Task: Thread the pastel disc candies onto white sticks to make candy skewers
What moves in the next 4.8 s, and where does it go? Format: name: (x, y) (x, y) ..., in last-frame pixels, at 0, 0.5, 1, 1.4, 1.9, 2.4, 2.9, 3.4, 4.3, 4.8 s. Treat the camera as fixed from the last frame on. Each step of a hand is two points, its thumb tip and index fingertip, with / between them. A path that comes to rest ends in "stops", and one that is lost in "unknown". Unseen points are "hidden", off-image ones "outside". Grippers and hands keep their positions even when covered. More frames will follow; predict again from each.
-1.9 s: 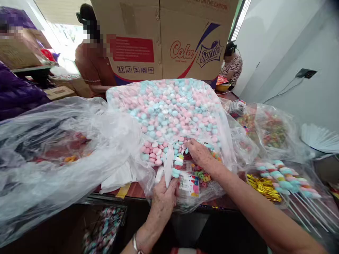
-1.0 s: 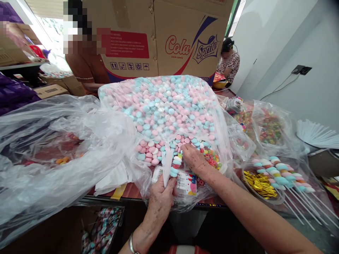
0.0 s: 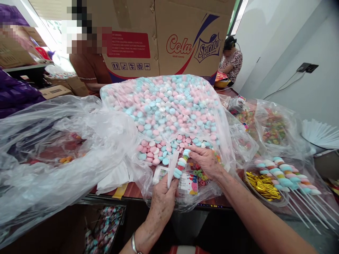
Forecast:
bundle of white sticks: (172, 168) (171, 168) (171, 168) (166, 159) (167, 160) (172, 164) (154, 164) (150, 166) (131, 184) (143, 168)
blue candy skewer: (180, 167) (179, 167) (180, 165) (252, 142) hidden hidden hidden hidden hidden hidden
pink candy skewer: hidden hidden hidden hidden hidden (181, 158) (171, 159) (167, 163) (152, 172) (160, 160)
blue disc candy: (186, 153) (184, 156) (183, 156) (257, 132) hidden hidden hidden hidden hidden hidden
left hand: (177, 179)/(179, 186) (177, 178)/(177, 189) (179, 177)/(177, 192) (182, 167)/(178, 166) (179, 167)/(178, 168) (178, 171)/(179, 188) (171, 171)/(171, 175) (168, 174)/(167, 178) (155, 186)/(155, 185) (163, 169)/(162, 171)
right hand: (188, 152)/(184, 147) (187, 159)/(179, 153) (180, 167)/(177, 151) (253, 141)/(259, 121) (292, 156)/(289, 152) (179, 165)/(178, 170) (185, 149)/(178, 147) (188, 154)/(184, 153) (181, 156)/(177, 156) (188, 155)/(183, 154)

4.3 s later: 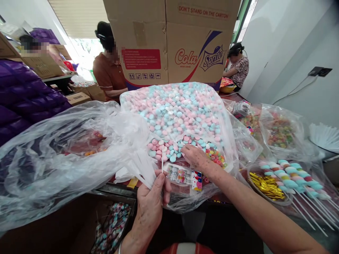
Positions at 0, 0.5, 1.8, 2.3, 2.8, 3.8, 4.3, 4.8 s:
bundle of white sticks: (145, 171) (155, 159) (168, 158) (178, 160) (178, 159) (173, 158) (168, 158) (168, 159)
pink candy skewer: (163, 162) (169, 153) (182, 158) (187, 160) (187, 160) (182, 159) stops
pink disc candy: hidden (191, 155) (189, 155) (194, 149) (193, 148) (179, 164) stops
left hand: (165, 173)/(164, 174) (172, 160)/(171, 163) (180, 166)/(179, 173) (182, 169)/(182, 177) (181, 169)/(181, 177) (181, 168)/(180, 177) stops
right hand: (187, 154)/(183, 154) (193, 153)/(189, 153) (189, 155)/(188, 156) (195, 148)/(195, 147) (194, 148)/(194, 146) (182, 166)/(175, 161) (198, 160)/(198, 163) (202, 153)/(198, 152)

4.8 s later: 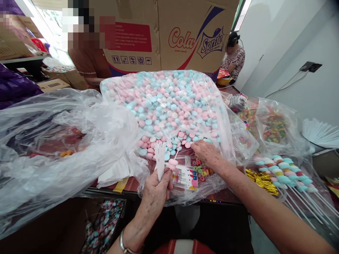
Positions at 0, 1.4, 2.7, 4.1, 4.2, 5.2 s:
bundle of white sticks: (160, 160) (168, 164) (156, 163) (168, 163) (168, 164) (163, 164)
pink candy skewer: (174, 162) (177, 168) (169, 165) (177, 165) (177, 165) (174, 164)
pink disc candy: (173, 164) (175, 170) (168, 166) (174, 169) stops
orange ring candy: hidden hidden (171, 161) (179, 162) (179, 163) (175, 163)
pink disc candy: hidden hidden (187, 150) (186, 150) (186, 150) (178, 158)
left hand: (173, 170)/(172, 177) (175, 174)/(175, 183) (168, 172)/(167, 180) (172, 174)/(173, 182) (172, 174)/(174, 182) (171, 173)/(170, 188)
right hand: (197, 151)/(193, 149) (183, 161)/(176, 157) (187, 151)/(185, 153) (188, 149)/(189, 148) (187, 151)/(188, 148) (182, 163)/(172, 154)

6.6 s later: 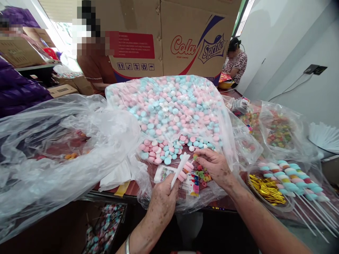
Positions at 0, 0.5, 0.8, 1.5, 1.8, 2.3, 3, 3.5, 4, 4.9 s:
bundle of white sticks: (179, 170) (178, 169) (177, 169) (167, 164) (150, 164) (150, 165) (156, 167) (172, 167) (172, 169) (167, 165)
pink candy skewer: (185, 171) (183, 170) (183, 169) (175, 167) (167, 162) (166, 161) (171, 164) (180, 168) (181, 169) (178, 168)
pink disc candy: (182, 176) (180, 175) (180, 174) (173, 172) (165, 168) (164, 168) (168, 171) (177, 173) (178, 174) (175, 172)
pink disc candy: (188, 167) (187, 166) (186, 165) (177, 164) (168, 158) (167, 157) (173, 160) (182, 165) (183, 166) (180, 165)
yellow-green ring candy: (195, 157) (192, 158) (189, 160) (177, 154) (171, 151) (170, 151) (175, 154) (186, 160) (188, 162) hidden
pale pink disc candy: hidden hidden hidden hidden hidden (186, 150) (182, 163) (189, 155) (190, 157) (185, 161)
left hand: (180, 178)/(182, 190) (179, 177)/(182, 183) (180, 177)/(183, 181) (174, 172)/(171, 187) (167, 172)/(166, 184) (166, 170)/(166, 186) (168, 172)/(168, 191) (176, 175)/(174, 189) (177, 176)/(175, 190) (175, 173)/(172, 187)
right hand: (198, 157)/(194, 155) (196, 160)/(191, 156) (194, 162)/(188, 160) (188, 163)/(178, 159) (184, 150)/(181, 152) (186, 150)/(185, 152) (183, 163)/(185, 161) (188, 157)/(188, 154) (194, 156)/(189, 152) (187, 163)/(183, 159)

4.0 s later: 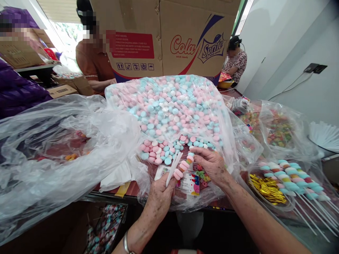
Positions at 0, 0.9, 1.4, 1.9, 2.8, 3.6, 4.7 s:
bundle of white sticks: (173, 169) (168, 165) (175, 160) (179, 163) (173, 159) (186, 169) (148, 166)
pink candy skewer: (182, 169) (178, 168) (189, 160) (198, 157) hidden hidden hidden
single white stick: hidden hidden hidden hidden hidden (198, 161) (159, 161)
pink disc candy: (179, 174) (175, 172) (185, 166) (195, 163) hidden hidden hidden
pink disc candy: (184, 166) (180, 165) (190, 158) (199, 155) hidden hidden hidden
pale pink disc candy: (191, 157) (185, 161) (196, 151) (203, 150) hidden hidden hidden
left hand: (177, 176)/(175, 190) (175, 173)/(173, 187) (183, 172)/(181, 184) (194, 174)/(186, 173) (189, 169)/(189, 175) (200, 177)/(203, 202) (165, 171)/(164, 175)
right hand: (194, 156)/(190, 152) (187, 163)/(183, 159) (196, 155)/(193, 148) (201, 154)/(197, 146) (273, 159)/(267, 156) (196, 170)/(194, 179) (158, 164)/(156, 162)

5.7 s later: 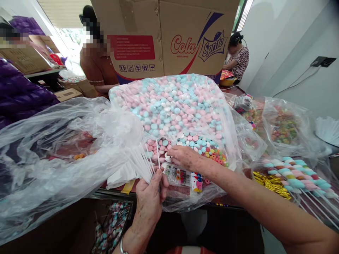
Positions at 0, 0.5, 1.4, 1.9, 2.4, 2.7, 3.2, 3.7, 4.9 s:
bundle of white sticks: (144, 165) (150, 166) (159, 166) (164, 166) (173, 167) (178, 168) (180, 168) (178, 168) (170, 168)
single white stick: (158, 155) (166, 158) (174, 164) (178, 165) (183, 168) (189, 167) (188, 168) (186, 167) (182, 165)
pale pink disc candy: hidden hidden hidden hidden (196, 151) (198, 154) (196, 156) (190, 156) (181, 168)
left hand: (164, 168)/(162, 171) (168, 171)/(168, 175) (176, 173)/(176, 184) (179, 173)/(178, 181) (181, 178)/(180, 185) (182, 180)/(184, 186) (183, 179)/(183, 189) (185, 177)/(185, 185) (182, 176)/(179, 178)
right hand: (172, 158)/(169, 159) (185, 150)/(180, 151) (201, 153)/(197, 153) (197, 162)/(194, 165) (197, 161)/(195, 163) (198, 154)/(203, 152) (195, 158)/(196, 154) (193, 159)/(188, 155) (204, 156)/(204, 157)

